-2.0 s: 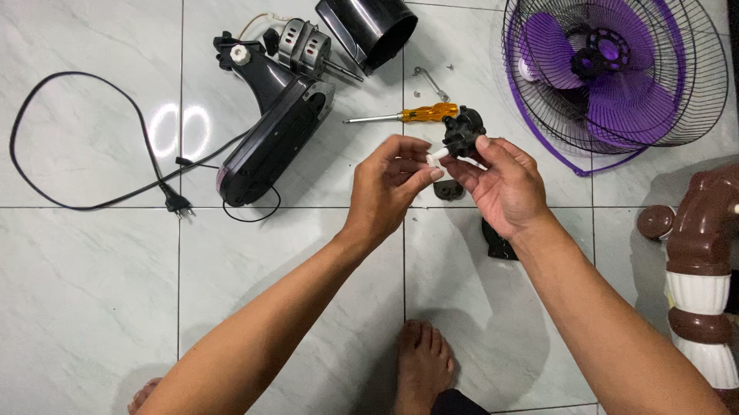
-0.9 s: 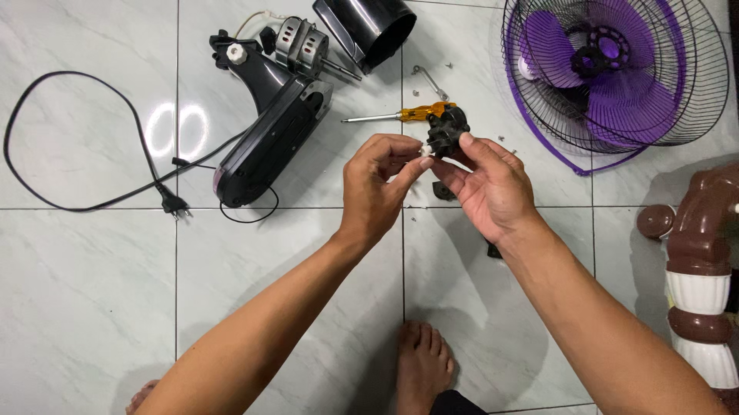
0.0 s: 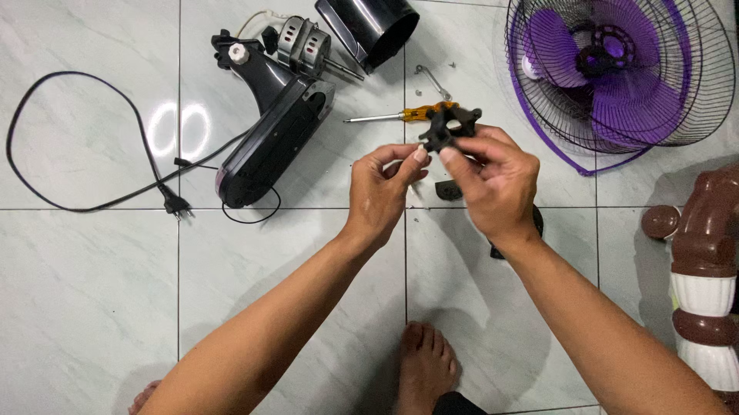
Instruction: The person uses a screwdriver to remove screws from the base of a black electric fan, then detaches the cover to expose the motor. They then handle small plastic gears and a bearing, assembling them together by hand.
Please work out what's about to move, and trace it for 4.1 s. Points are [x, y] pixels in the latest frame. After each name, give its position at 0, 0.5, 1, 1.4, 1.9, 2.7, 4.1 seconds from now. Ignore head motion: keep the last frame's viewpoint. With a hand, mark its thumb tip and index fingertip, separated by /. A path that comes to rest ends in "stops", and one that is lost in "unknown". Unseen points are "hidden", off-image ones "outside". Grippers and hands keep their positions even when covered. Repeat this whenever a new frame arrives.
black plastic gearbox housing: [448, 128] [441, 146] [441, 144] [437, 145] [415, 151] [382, 161] [375, 141]
orange-handled screwdriver: [408, 114] [408, 114] [408, 114] [408, 114] [408, 114] [408, 114] [482, 75]
left hand: [422, 157]/[427, 156] [416, 159]/[422, 158] [415, 157]/[422, 159] [404, 138]/[423, 145] [402, 156]/[411, 154] [378, 165]/[380, 166] [366, 145]/[376, 145]
right hand: [448, 153]/[447, 142] [435, 175]/[441, 150] [441, 175]/[446, 148] [434, 174]/[440, 148] [419, 179]/[419, 154] [410, 176]/[407, 154] [499, 102]/[496, 86]

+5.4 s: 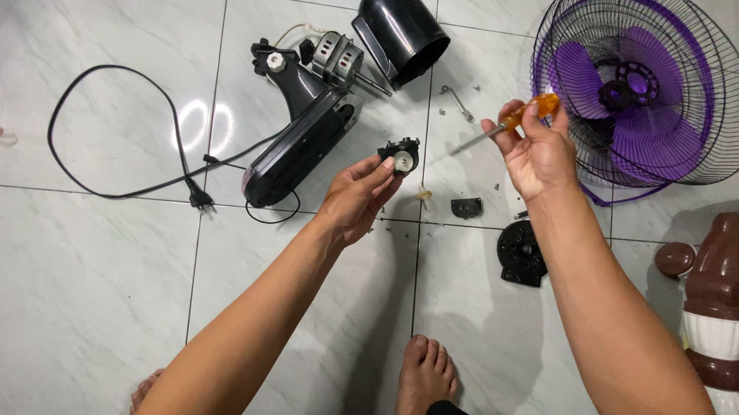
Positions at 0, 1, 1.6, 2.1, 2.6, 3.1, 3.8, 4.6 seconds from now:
orange-handled screwdriver: [508, 122] [482, 122] [438, 144] [423, 154] [421, 156] [422, 149] stops
right hand: [532, 107]/[546, 92] [498, 98]/[572, 68] [442, 150]/[489, 99] [444, 157]/[448, 114] [439, 152]/[443, 125] [463, 136]/[459, 120] [442, 146]/[444, 131] [433, 148]/[447, 106]

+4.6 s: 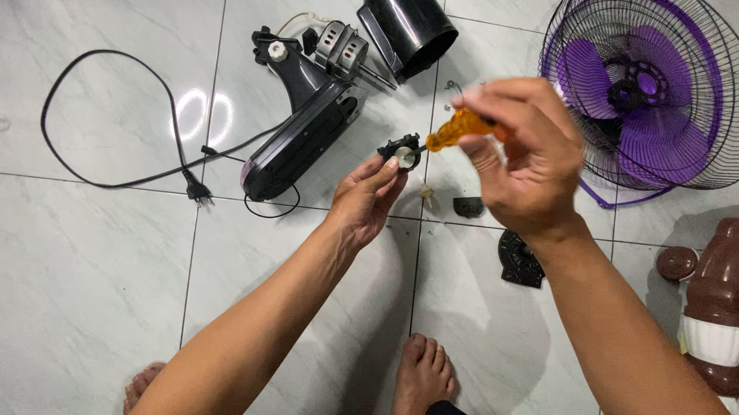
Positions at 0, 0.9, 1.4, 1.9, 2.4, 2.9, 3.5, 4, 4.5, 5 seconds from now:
black plastic gearbox housing: [401, 153] [422, 148] [418, 139] [423, 136] [424, 133] [423, 132] [435, 149] [451, 131] [453, 134] [444, 138]
orange-handled screwdriver: [435, 142] [489, 140] [445, 152] [450, 147] [439, 165] [429, 183] [416, 200] stops
left hand: [397, 162]/[398, 156] [404, 154]/[415, 147] [401, 146]/[408, 141] [411, 150]/[411, 136] [413, 152]/[415, 136] [410, 150]/[413, 141] [427, 163]/[428, 151] [427, 163]/[421, 132] [418, 147]/[421, 148] [415, 138]/[430, 140]
right hand: [449, 142]/[467, 98] [517, 127]/[544, 124] [465, 166]/[481, 155] [441, 170]/[441, 153] [446, 154]/[427, 145] [437, 165]/[427, 145] [445, 165]/[439, 157] [457, 143]/[454, 130] [459, 146]/[459, 133] [457, 142]/[451, 129]

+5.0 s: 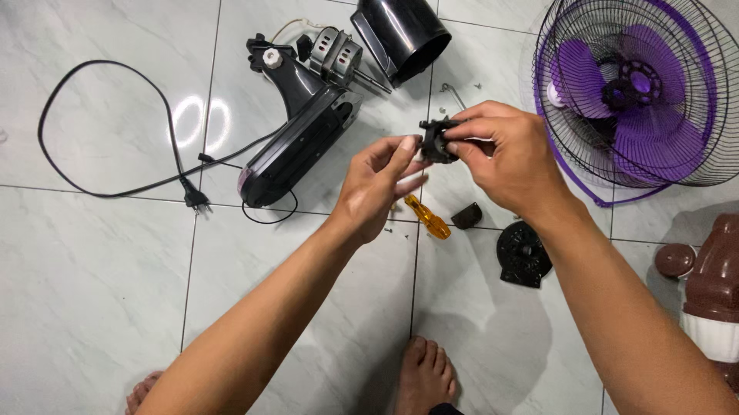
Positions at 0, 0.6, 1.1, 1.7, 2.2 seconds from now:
black plastic gearbox housing: [438, 141] [407, 148] stops
orange-handled screwdriver: [413, 203] [413, 203] [415, 197] [498, 115] [515, 139]
left hand: [409, 141]/[424, 143] [386, 156]/[399, 151] [383, 155]/[392, 150] [381, 152]/[394, 150] [386, 152]/[401, 154]
right hand: [451, 144]/[444, 132] [459, 144]/[455, 127] [422, 216]/[429, 205] [503, 154]/[505, 133] [549, 139]/[527, 137]

